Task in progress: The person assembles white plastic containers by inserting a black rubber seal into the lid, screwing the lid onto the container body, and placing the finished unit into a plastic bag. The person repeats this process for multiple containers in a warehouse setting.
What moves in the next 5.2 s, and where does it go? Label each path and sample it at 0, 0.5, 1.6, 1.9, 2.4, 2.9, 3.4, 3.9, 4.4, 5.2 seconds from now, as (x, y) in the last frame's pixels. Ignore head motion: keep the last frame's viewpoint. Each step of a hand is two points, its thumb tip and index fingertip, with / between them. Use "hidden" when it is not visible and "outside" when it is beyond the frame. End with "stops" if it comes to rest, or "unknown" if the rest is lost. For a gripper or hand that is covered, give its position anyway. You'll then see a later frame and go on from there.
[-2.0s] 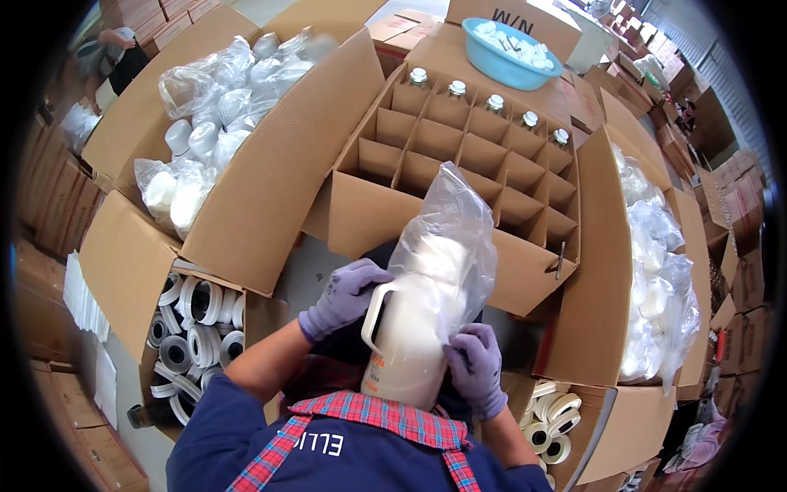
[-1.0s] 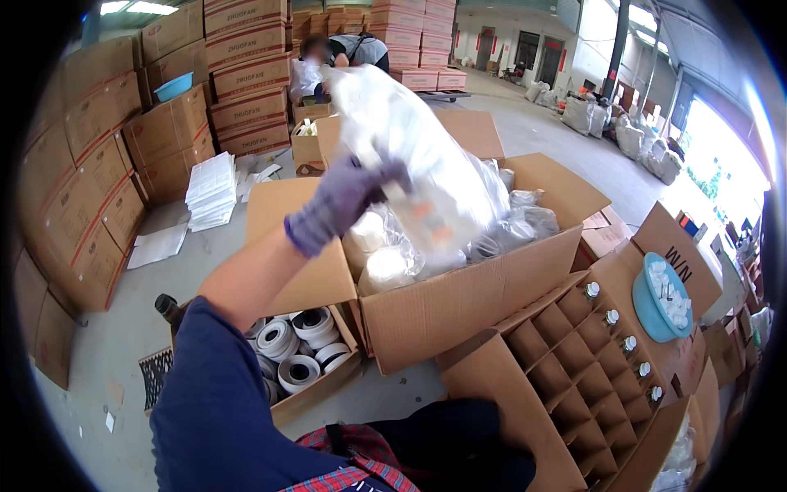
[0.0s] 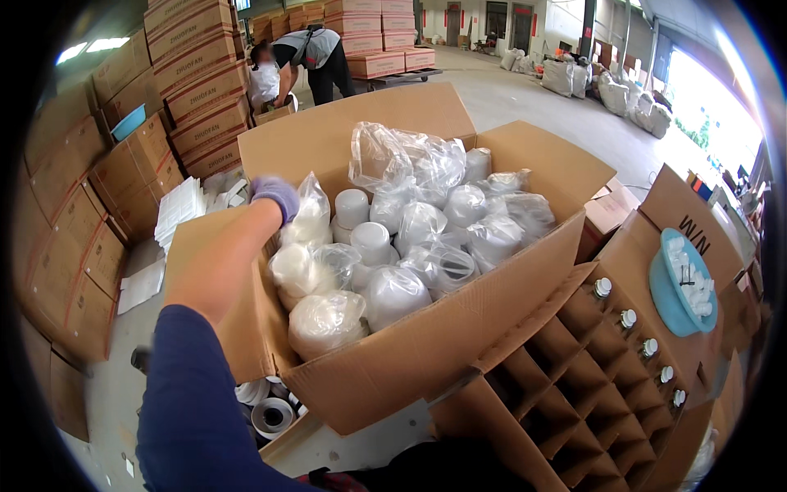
white thermos jug: (350, 219) (343, 212) outside outside outside outside outside outside outside outside
silver glass liner: (646, 351) (646, 351) (646, 351) (646, 351) (642, 352) (594, 464) outside hidden hidden hidden
white cup cap: (352, 205) hidden hidden hidden hidden hidden hidden outside outside outside
left hand: (312, 206)/(305, 201) (357, 207)/(351, 203) (465, 483)/(472, 476) (498, 489)/(514, 487) (508, 480)/(518, 479) (573, 439)/(590, 419) outside outside outside outside
right hand: outside outside outside outside (635, 344)/(648, 335) (595, 484)/(660, 455) outside outside outside outside

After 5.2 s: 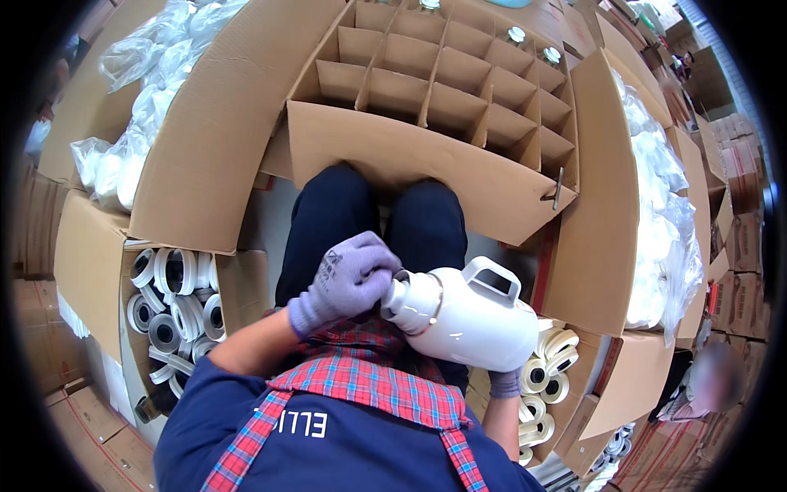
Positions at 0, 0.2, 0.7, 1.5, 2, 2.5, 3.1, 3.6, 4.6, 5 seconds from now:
white thermos jug: (473, 320) (465, 327) (457, 324) (386, 274) (422, 262) (419, 259) (419, 259) (419, 259) (421, 244) (419, 246)
white cup cap: (383, 276) (383, 276) (371, 288) (366, 339) (404, 349) hidden hidden hidden hidden hidden
white base lid with black center: hidden hidden hidden (205, 300) (222, 277) (299, 192) (426, 95) (442, 118) (442, 173) (440, 178)
left hand: (384, 269)/(391, 261) (351, 304)/(376, 247) (374, 266)/(390, 243) (232, 285)/(224, 278) (208, 219)/(188, 200) unknown
right hand: (493, 330)/(509, 313) (495, 333)/(511, 315) (495, 342)/(512, 323) (425, 221)/(419, 186) (435, 249)/(439, 213) (304, 307)/(289, 268) (419, 126)/(440, 91) (511, 143)/(498, 133) (466, 228)/(457, 174) (451, 230)/(465, 170)

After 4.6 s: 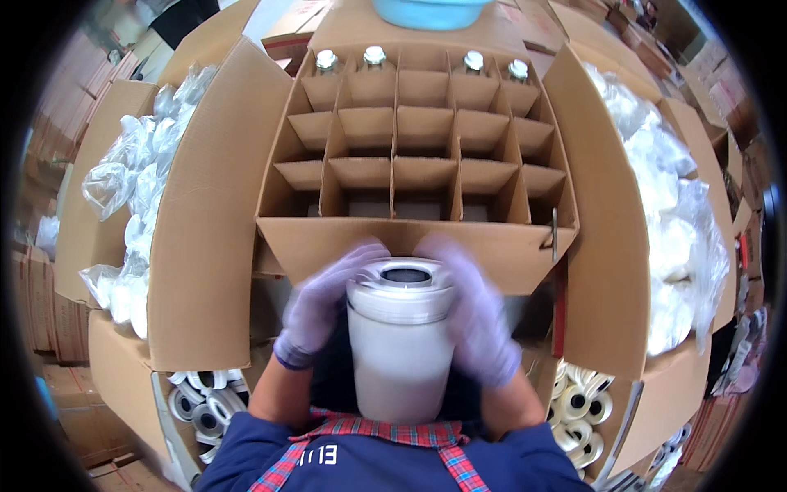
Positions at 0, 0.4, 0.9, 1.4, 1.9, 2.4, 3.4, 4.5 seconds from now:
white thermos jug: (401, 354) (401, 354) (399, 357) (389, 393) (424, 410) (399, 410) (406, 423) (405, 411)
white base lid with black center: (405, 283) (406, 285) (409, 289) (372, 351) (471, 411) (425, 410) (456, 435) (449, 417)
metal pronged wrench: (552, 234) (552, 234) (552, 234) (552, 234) (552, 234) (541, 228) (464, 447) (460, 423)
left hand: (347, 262)/(374, 245) (349, 268)/(358, 244) (357, 282)/(378, 254) (364, 289)/(393, 269) (387, 407)/(385, 375) (391, 372)/(403, 357) (385, 425)/(407, 373) (373, 425)/(392, 368)
right hand: (423, 360)/(412, 294) (417, 353)/(422, 284) (417, 362)/(432, 286) (420, 373)/(385, 353) (451, 405)/(461, 396) (566, 258)/(565, 241) (485, 468)/(475, 462) (477, 454)/(472, 442)

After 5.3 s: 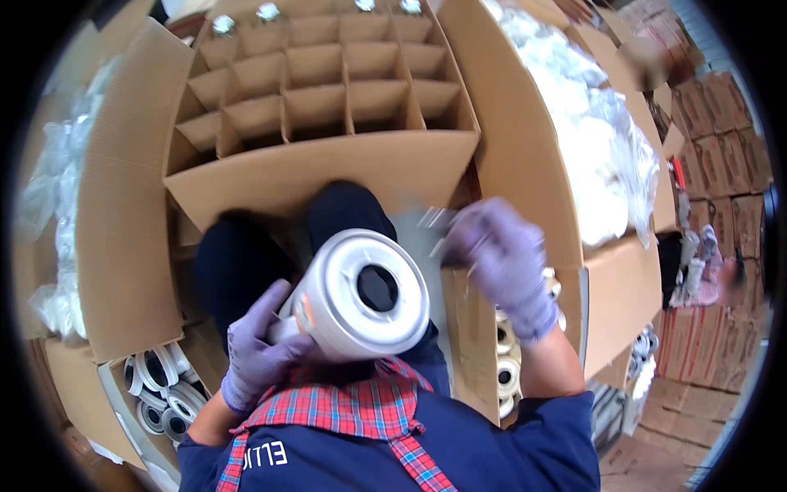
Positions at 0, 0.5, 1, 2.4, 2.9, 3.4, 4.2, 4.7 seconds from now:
white thermos jug: (338, 310) (308, 280) (325, 318) (316, 214) (316, 214) (316, 214) (316, 214) (302, 306)
white cup cap: hidden (331, 350) (286, 209) (288, 196) (288, 196) (288, 196) (288, 196) (298, 201)
white base lid with black center: (375, 289) (260, 211) hidden hidden hidden hidden hidden hidden
metal pronged wrench: (437, 231) (444, 176) (448, 138) stops
clear plastic bag: hidden hidden hidden (495, 24) outside (225, 18) (254, 162) (273, 214)
left hand: (305, 340)/(279, 281) (276, 316)/(267, 304) (293, 337)/(277, 295) (204, 225)/(204, 214) (239, 168)/(176, 106) (179, 35)/(197, 13) (216, 215)/(232, 203) (278, 315)/(253, 281)
right hand: (451, 229)/(457, 226) (420, 162)/(448, 142) (292, 214)/(303, 178) (500, 9)/outside outside (303, 77)/(289, 31) (319, 182)/(312, 161) (348, 277)/(349, 261)

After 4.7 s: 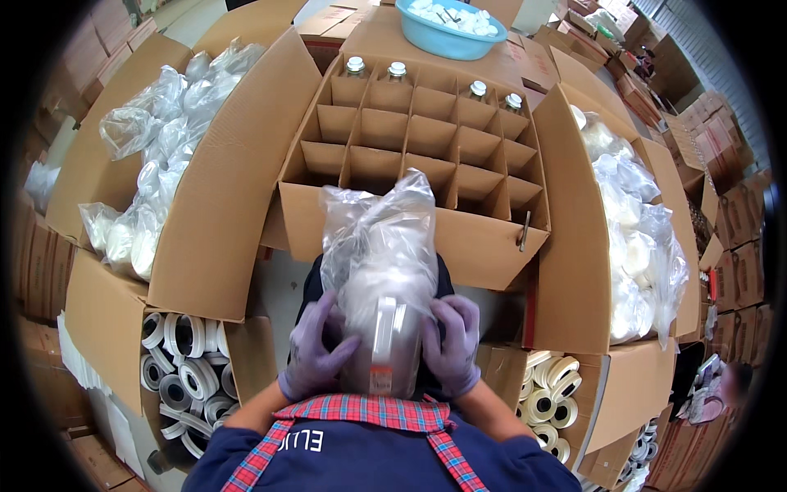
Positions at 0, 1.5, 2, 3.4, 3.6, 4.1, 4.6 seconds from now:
white thermos jug: (387, 332) (639, 140) (569, 160) hidden hidden hidden hidden
clear plastic bag: (381, 252) (642, 129) (570, 162) hidden hidden hidden hidden
cream thermos jug: hidden (558, 135) (558, 135) (591, 148) (605, 130) (397, 243) (390, 267)
left hand: (352, 335)/(344, 300) (402, 314)/(414, 306) (473, 295)/(483, 287) (474, 295)/(486, 282) (478, 303)/(491, 289) (372, 262)/(347, 193) (373, 271)/(373, 252)
right hand: (426, 321)/(434, 308) (653, 136)/(654, 123) (558, 156)/(559, 154) (576, 126)/(584, 130) (620, 103)/(630, 105) (447, 248)/(444, 252) (473, 94)/(484, 81)

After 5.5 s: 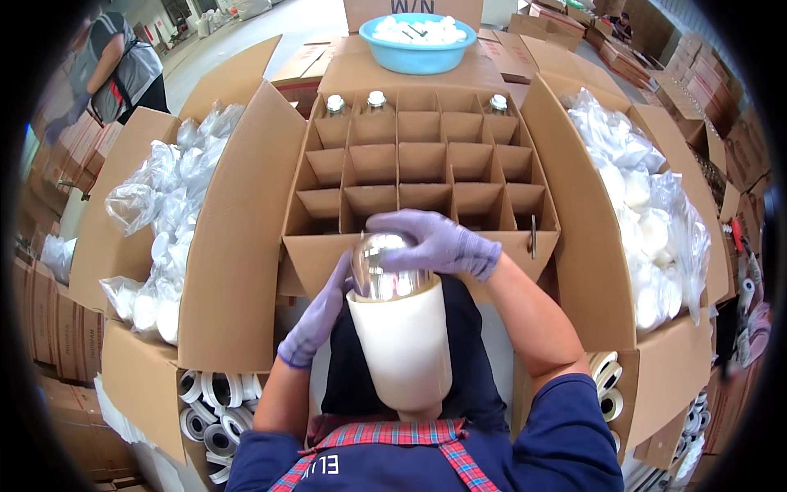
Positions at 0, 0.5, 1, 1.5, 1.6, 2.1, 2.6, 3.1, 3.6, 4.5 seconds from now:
cream thermos jug: (403, 344) (485, 396) (504, 391) (496, 377) (501, 372) (530, 382) (504, 369) (473, 390) (403, 355) (397, 351)
cream cup cap: (419, 412) (402, 406) (430, 397) (408, 394) (403, 393) (377, 388) (383, 360) (387, 403) (424, 413) (421, 415)
cream base lid with black center: hidden hidden hidden hidden hidden hidden hidden hidden (580, 454) (567, 445)
left hand: (356, 293)/(354, 249) (396, 434)/(392, 374) (410, 392)/(414, 364) (437, 423)/(427, 346) (459, 411)/(451, 349) (475, 440)/(483, 374) (377, 368)/(368, 327) (386, 422)/(386, 380) (324, 378)/(337, 360) (292, 366)/(301, 337)
right hand: (386, 265)/(377, 224) (536, 389)/(530, 368) (529, 394)/(526, 376) (519, 376)/(519, 356) (515, 371)/(515, 350) (523, 369)/(525, 347) (532, 366)/(535, 347) (515, 371)/(507, 355) (360, 357)/(368, 337) (563, 444)/(581, 438)

